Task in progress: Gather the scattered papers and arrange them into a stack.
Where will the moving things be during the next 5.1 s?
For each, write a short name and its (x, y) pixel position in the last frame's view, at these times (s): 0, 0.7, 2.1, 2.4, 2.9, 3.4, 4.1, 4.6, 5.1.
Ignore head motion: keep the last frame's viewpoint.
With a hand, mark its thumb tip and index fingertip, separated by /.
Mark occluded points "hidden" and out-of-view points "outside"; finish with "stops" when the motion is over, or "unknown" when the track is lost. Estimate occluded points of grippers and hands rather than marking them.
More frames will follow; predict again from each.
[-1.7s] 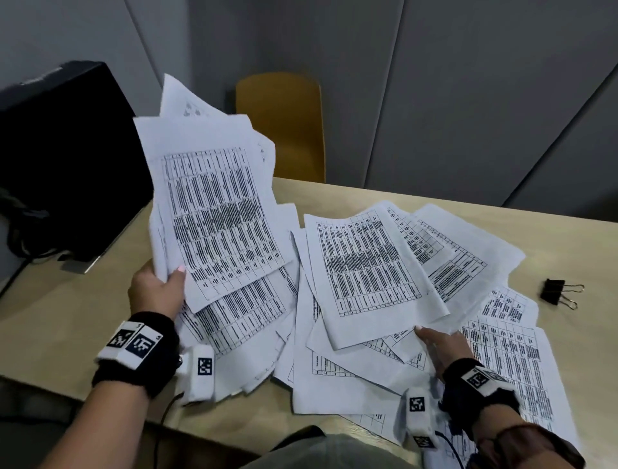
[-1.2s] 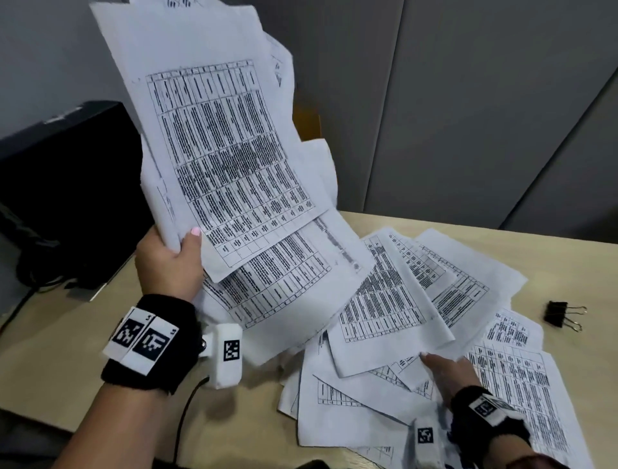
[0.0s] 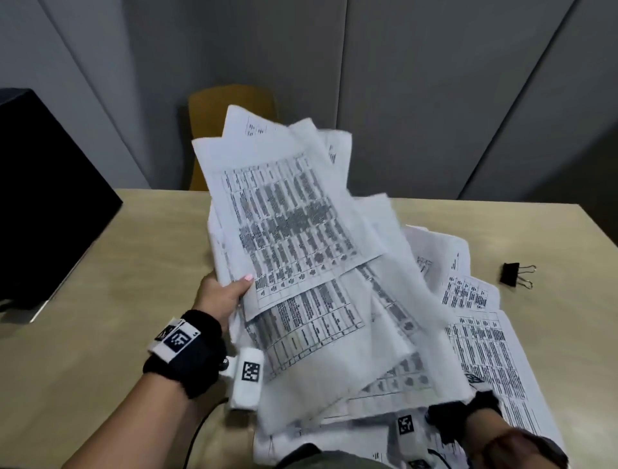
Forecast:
stack of printed white papers: (314, 280) (334, 323) (271, 312) (266, 323) (256, 321) (247, 326) (250, 326) (295, 323) (299, 328)
left hand: (250, 277)/(246, 270) (281, 348)/(265, 335) (229, 338)/(219, 352) (230, 345)/(218, 354) (224, 345)/(217, 352) (214, 353)/(212, 359) (216, 349)/(211, 367) (244, 348)/(237, 354) (242, 353)/(236, 357)

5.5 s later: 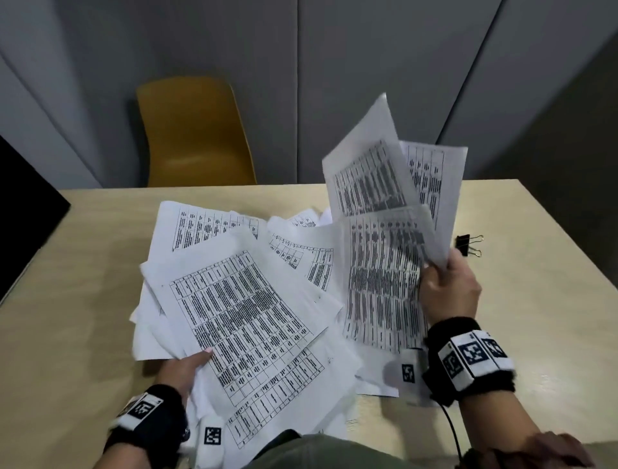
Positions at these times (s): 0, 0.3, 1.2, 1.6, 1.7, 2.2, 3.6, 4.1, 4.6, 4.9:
stack of printed white papers: (251, 324) (252, 326) (280, 321) (281, 324) (272, 315) (212, 306) (267, 294) (298, 291) (315, 302) (324, 298)
left hand: (214, 348)/(202, 359) (218, 350)/(208, 365) (222, 359)/(216, 361) (219, 355)/(213, 358) (213, 350)/(205, 356) (172, 344)/(170, 360) (218, 319)/(216, 325) (249, 318)/(249, 314) (266, 316)/(261, 314) (275, 307)/(266, 305)
right hand: (433, 265)/(429, 263) (437, 218)/(434, 219) (320, 329)/(338, 332) (327, 330)/(344, 343) (341, 320)/(351, 321) (371, 331)/(378, 307) (347, 330)/(346, 324) (352, 301)/(359, 300) (352, 332)/(367, 328) (361, 334)/(378, 324)

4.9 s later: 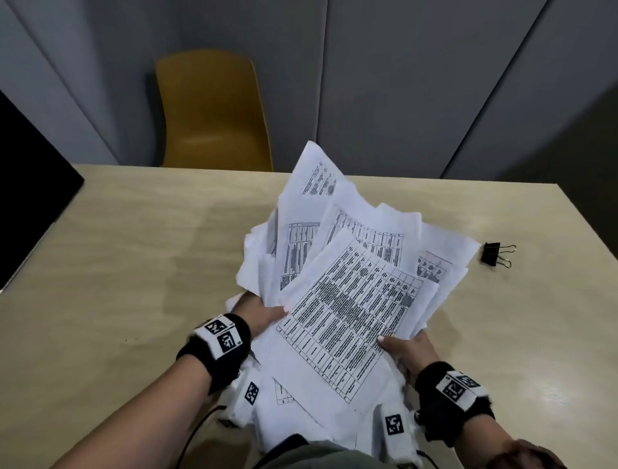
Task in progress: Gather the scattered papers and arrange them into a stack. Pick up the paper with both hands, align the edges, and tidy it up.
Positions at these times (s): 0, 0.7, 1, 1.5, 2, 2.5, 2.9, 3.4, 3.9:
stack of printed white papers: (338, 300) (363, 300) (362, 301) (352, 304) (327, 304) (316, 305) (317, 313) (339, 167) (327, 179)
left hand: (286, 305)/(277, 302) (256, 238)/(259, 222) (274, 233)/(265, 230) (247, 305)/(253, 299) (268, 337)/(250, 329) (261, 334)/(251, 324) (258, 329)/(255, 324) (246, 242)/(233, 224) (230, 244)/(221, 259)
right hand: (375, 341)/(393, 332) (398, 339)/(413, 331) (390, 339)/(412, 324) (396, 341)/(410, 330) (386, 312)/(392, 317) (369, 333)/(386, 335) (375, 341)/(394, 342) (392, 245)/(395, 245) (386, 254)/(396, 233)

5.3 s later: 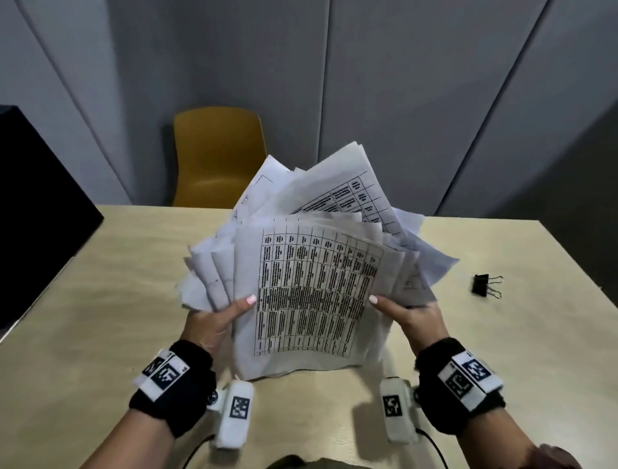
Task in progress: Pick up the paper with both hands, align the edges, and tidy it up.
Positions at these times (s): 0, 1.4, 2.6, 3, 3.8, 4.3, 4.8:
stack of printed white papers: (314, 276) (312, 278) (312, 276) (316, 284) (315, 299) (316, 293) (315, 300)
left hand: (254, 299)/(247, 280) (246, 306)/(238, 268) (244, 291)/(221, 257) (203, 293)/(194, 289) (252, 302)/(229, 248) (261, 299)/(241, 264) (274, 302)/(251, 273)
right hand: (370, 304)/(382, 279) (370, 301)/(381, 280) (371, 296)/(381, 279) (383, 297)/(381, 281) (387, 308)/(377, 285) (379, 294)/(381, 272) (369, 299)/(369, 276)

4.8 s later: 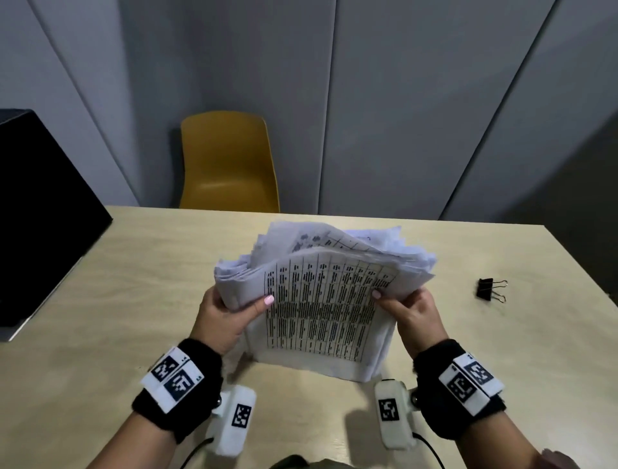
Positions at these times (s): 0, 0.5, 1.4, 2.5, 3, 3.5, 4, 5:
stack of printed white papers: (321, 300) (313, 296) (308, 298) (308, 297) (309, 295) (312, 301) stops
left hand: (280, 301)/(258, 273) (270, 291)/(253, 273) (267, 289)/(233, 244) (250, 270)/(243, 216) (254, 272)/(229, 221) (265, 282)/(249, 258) (241, 248)/(220, 224) (265, 272)/(231, 238)
right hand: (373, 300)/(374, 277) (364, 289)/(373, 271) (365, 287)/(382, 261) (368, 276)/(382, 230) (365, 281)/(402, 226) (358, 291)/(363, 268) (356, 294)/(377, 256) (358, 286)/(367, 268)

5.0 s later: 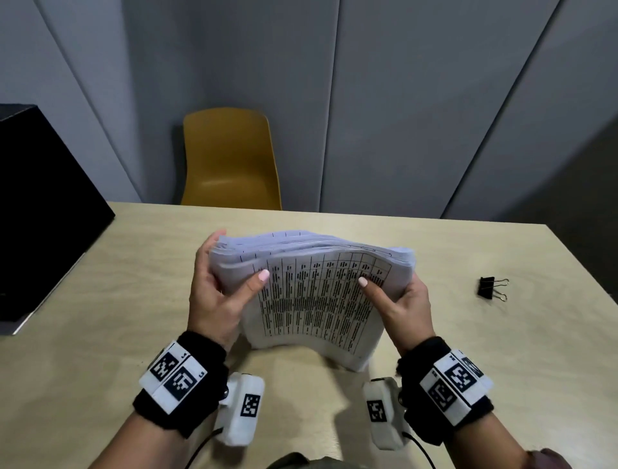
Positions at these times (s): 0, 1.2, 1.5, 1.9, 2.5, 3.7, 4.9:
left hand: (267, 268)/(234, 234) (248, 266)/(250, 226) (252, 273)/(259, 239) (244, 272)/(264, 239) (256, 272)/(251, 228) (241, 241)/(241, 238) (251, 243)/(250, 250)
right hand: (360, 283)/(369, 265) (371, 281)/(399, 230) (371, 280)/(378, 241) (374, 280)/(378, 243) (380, 280)/(415, 222) (394, 241)/(387, 269) (386, 252)/(379, 257)

